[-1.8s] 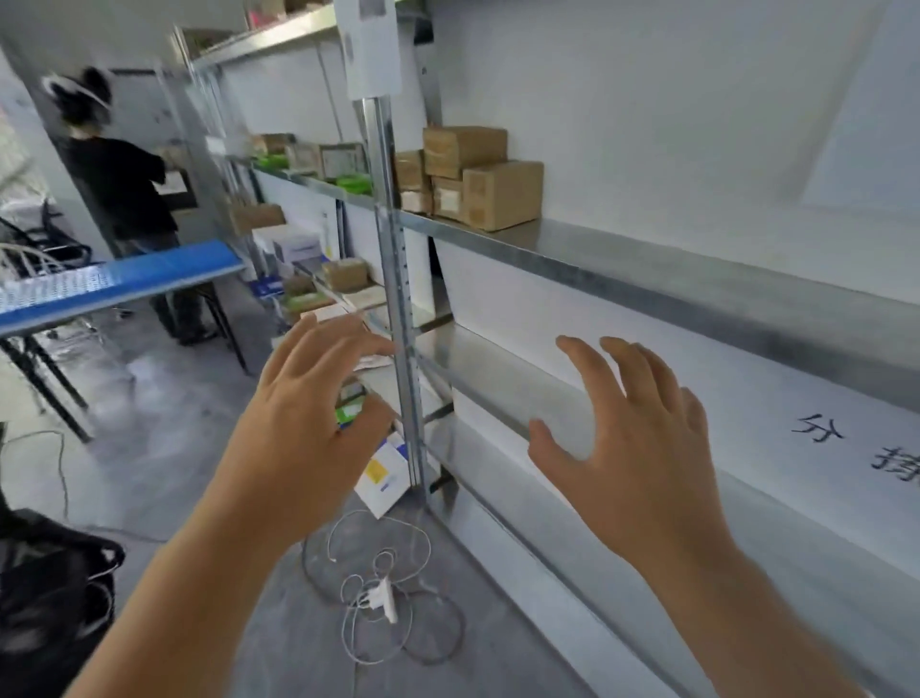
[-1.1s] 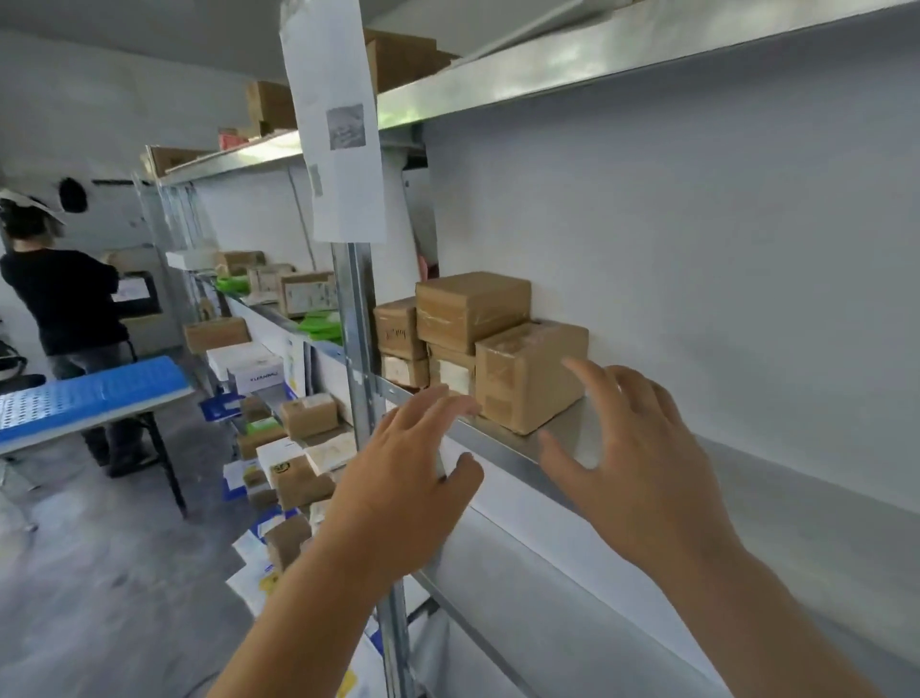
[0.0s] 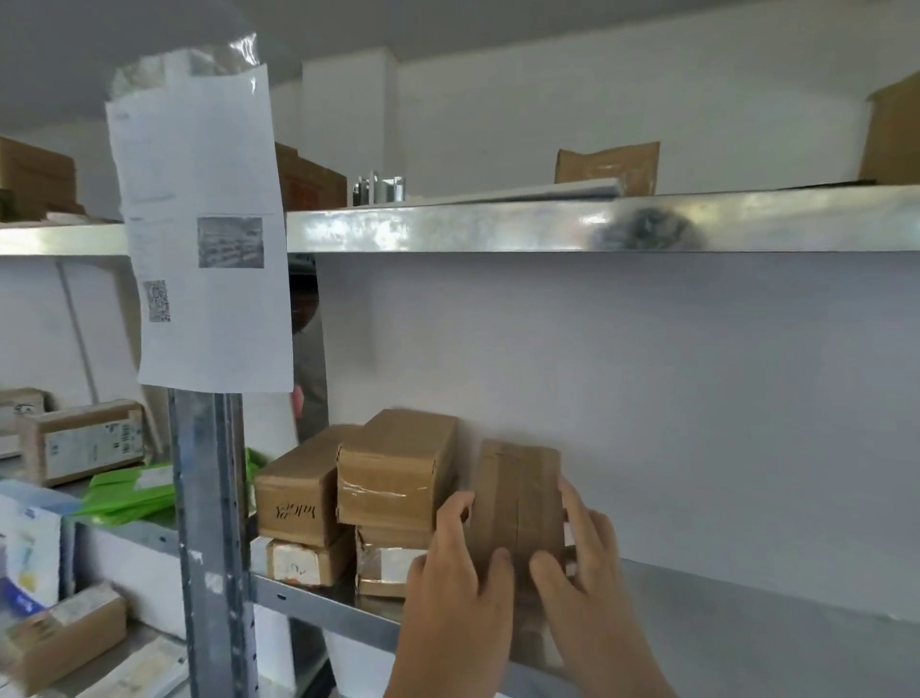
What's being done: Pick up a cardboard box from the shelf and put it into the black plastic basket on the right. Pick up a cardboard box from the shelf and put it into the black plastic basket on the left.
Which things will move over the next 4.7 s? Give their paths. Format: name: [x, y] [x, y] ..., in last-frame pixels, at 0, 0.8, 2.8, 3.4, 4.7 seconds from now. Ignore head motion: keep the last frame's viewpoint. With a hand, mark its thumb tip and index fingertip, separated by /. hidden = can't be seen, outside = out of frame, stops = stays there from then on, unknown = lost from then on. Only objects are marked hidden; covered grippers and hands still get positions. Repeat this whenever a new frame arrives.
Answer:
taped brown cardboard box with pink note: [517, 511] outside hidden hidden hidden
left hand: [506, 536]/[483, 485] outside unknown
right hand: [534, 551]/[553, 476] outside unknown

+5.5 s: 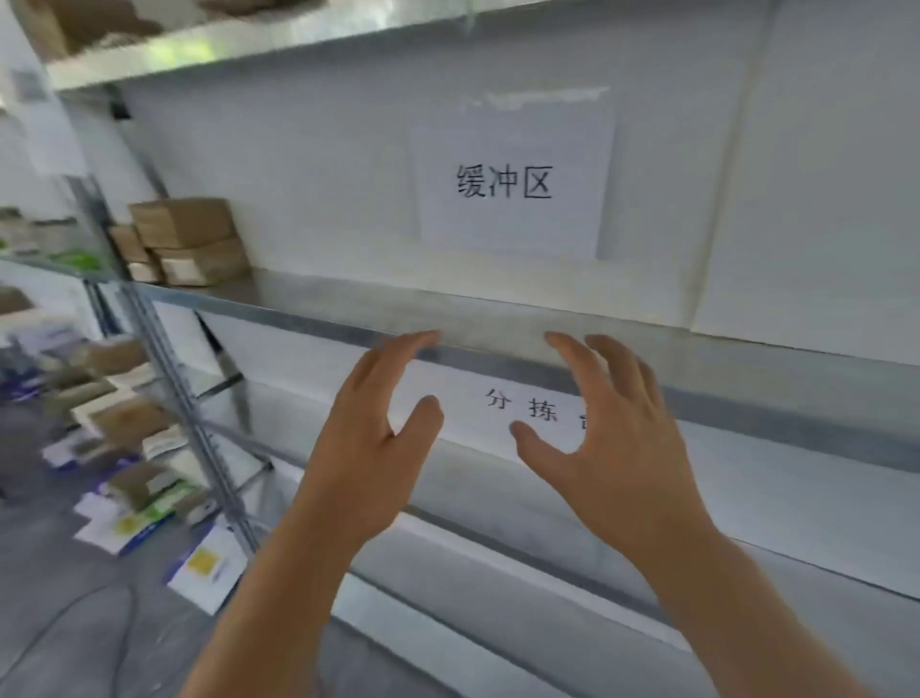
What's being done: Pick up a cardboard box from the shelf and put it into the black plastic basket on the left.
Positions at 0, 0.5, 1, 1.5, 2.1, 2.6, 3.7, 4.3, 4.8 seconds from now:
wide brown cardboard box with pink note: [183, 222] [183, 222] [183, 222] [183, 222] [171, 212] [201, 212] hidden hidden hidden
left hand: [428, 394]/[438, 331] [124, 355]/[118, 305] [31, 286]/[24, 246] [98, 230]/[93, 199] [132, 198]/[147, 187] [170, 210]/[165, 160] unknown
right hand: [515, 423]/[553, 331] [251, 319]/[266, 265] [133, 285]/[148, 238] [142, 236]/[165, 197] [130, 204]/[170, 191] [175, 211]/[169, 153] unknown

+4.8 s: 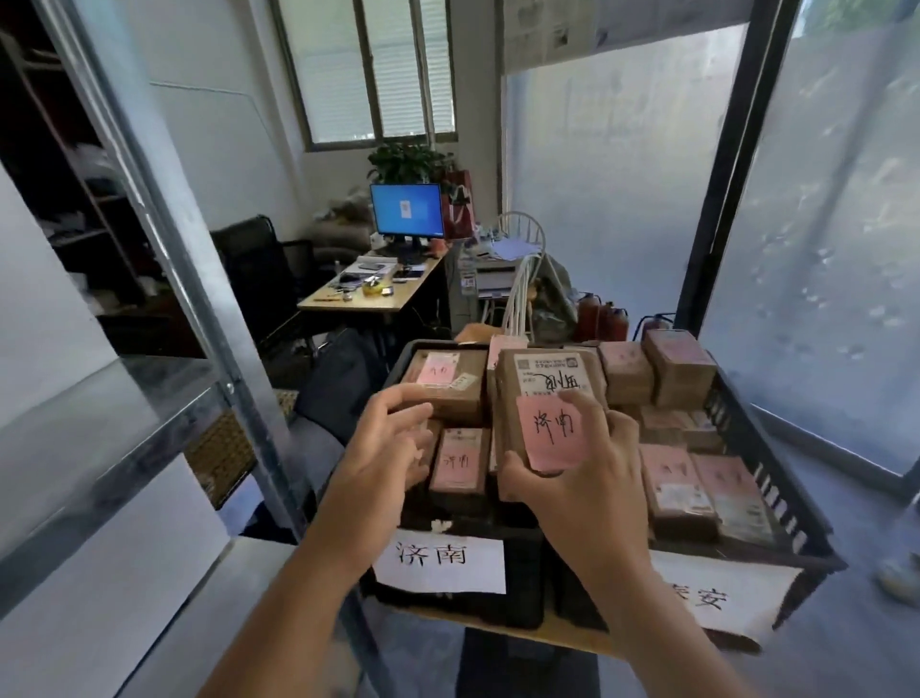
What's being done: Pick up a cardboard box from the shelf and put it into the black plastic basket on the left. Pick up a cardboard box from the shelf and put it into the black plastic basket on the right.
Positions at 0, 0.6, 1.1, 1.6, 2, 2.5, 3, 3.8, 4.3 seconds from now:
wide brown cardboard box with pink note: [551, 410] [506, 385] [510, 389] [508, 399] stops
left hand: [412, 424]/[431, 387] [393, 347]/[404, 331] [404, 336]/[415, 326] [401, 317]/[412, 298] [365, 412]/[348, 359] unknown
right hand: [504, 460]/[558, 391] [471, 397]/[505, 372] [475, 394]/[512, 380] [462, 356]/[498, 318] [402, 387]/[413, 306] unknown

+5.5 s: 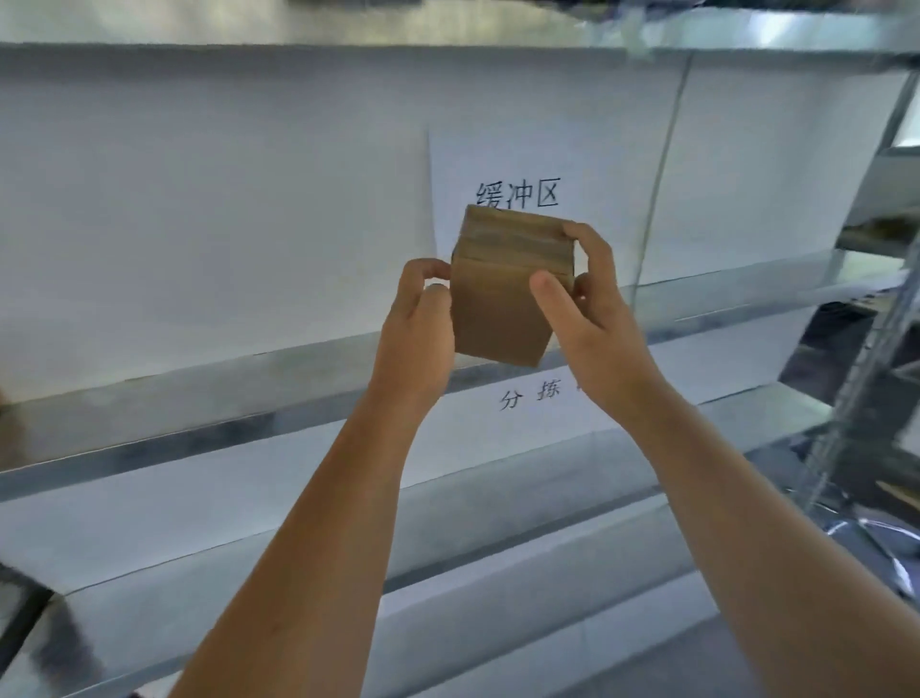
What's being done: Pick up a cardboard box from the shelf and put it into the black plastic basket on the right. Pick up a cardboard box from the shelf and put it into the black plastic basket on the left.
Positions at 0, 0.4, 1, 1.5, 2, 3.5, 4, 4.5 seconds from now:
cardboard box with white end sticker and pink note: [510, 285] [841, 288] outside outside outside outside stops
left hand: [432, 289]/[461, 275] [822, 231]/[796, 260] outside outside outside outside outside [709, 619]/[621, 526]
right hand: [540, 273]/[558, 225] outside outside outside outside outside outside [725, 503]/[640, 380]

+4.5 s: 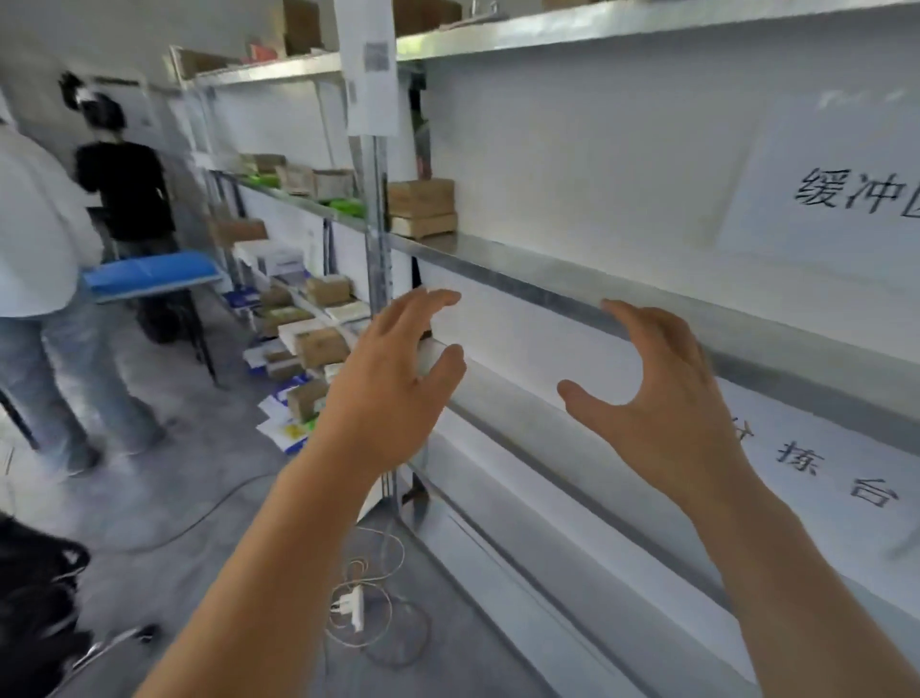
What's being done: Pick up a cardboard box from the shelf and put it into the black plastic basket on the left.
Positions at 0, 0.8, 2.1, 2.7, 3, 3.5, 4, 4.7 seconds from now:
narrow cardboard box with handwriting and pink note: [421, 197] [421, 197] [458, 207] [531, 235] [663, 286] outside hidden hidden
left hand: [456, 344]/[461, 289] [380, 207]/[379, 184] [417, 177]/[422, 172] [481, 179]/[513, 210] [619, 203]/[664, 239] outside unknown
right hand: [564, 382]/[608, 302] [421, 220]/[442, 184] [438, 199]/[444, 186] [526, 189]/[526, 225] [671, 248]/[693, 276] outside unknown

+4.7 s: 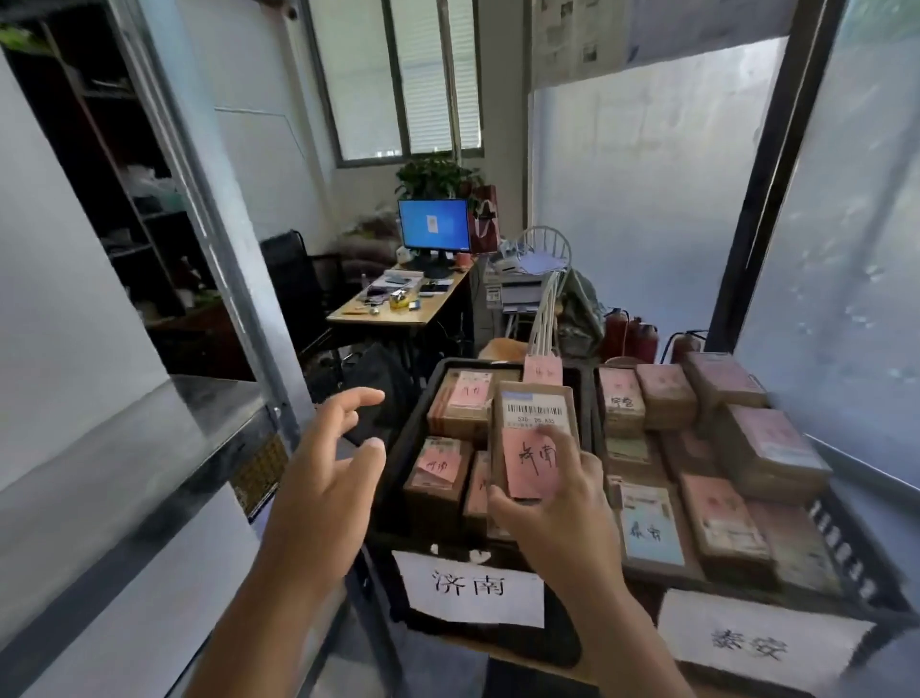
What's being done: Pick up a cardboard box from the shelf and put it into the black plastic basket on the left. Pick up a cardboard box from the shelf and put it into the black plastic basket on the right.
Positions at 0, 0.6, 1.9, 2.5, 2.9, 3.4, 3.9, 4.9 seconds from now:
narrow cardboard box with handwriting and pink note: [535, 446] [434, 427] [493, 451] hidden hidden hidden hidden hidden
left hand: [378, 435]/[385, 395] [394, 347]/[400, 323] [222, 627]/[177, 548] unknown
right hand: [490, 488]/[536, 426] [404, 452]/[442, 417] [325, 603]/[305, 467] unknown

